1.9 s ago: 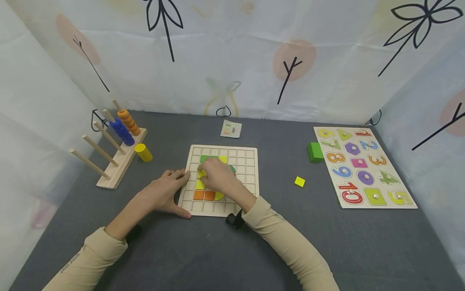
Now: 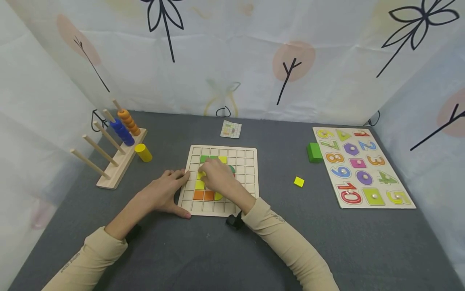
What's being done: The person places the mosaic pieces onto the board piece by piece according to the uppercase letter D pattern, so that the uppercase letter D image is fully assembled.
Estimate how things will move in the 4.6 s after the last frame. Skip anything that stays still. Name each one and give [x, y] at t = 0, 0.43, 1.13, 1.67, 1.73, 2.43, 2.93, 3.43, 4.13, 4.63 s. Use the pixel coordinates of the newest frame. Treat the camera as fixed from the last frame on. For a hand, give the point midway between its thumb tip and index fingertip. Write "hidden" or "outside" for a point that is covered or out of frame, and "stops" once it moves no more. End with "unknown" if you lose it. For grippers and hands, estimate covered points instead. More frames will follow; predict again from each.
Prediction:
yellow square mosaic tile: [299, 182] [299, 182] [299, 182] [299, 182] [299, 182] [299, 182] [294, 183] [289, 181] [266, 174] [242, 170]
right hand: [199, 176] [206, 171] [261, 175] [291, 182] [292, 183] [296, 185] [290, 184] [286, 183] [262, 177] [238, 173]

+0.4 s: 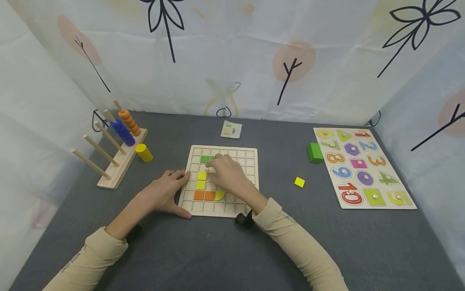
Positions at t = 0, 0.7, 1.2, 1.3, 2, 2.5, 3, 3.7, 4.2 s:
yellow square mosaic tile: [299, 183] [299, 182] [299, 182] [299, 182] [299, 182] [294, 183] [290, 182] [266, 175] [243, 170]
right hand: [207, 171] [262, 175] [291, 182] [292, 184] [296, 185] [291, 184] [287, 183] [262, 177] [239, 173]

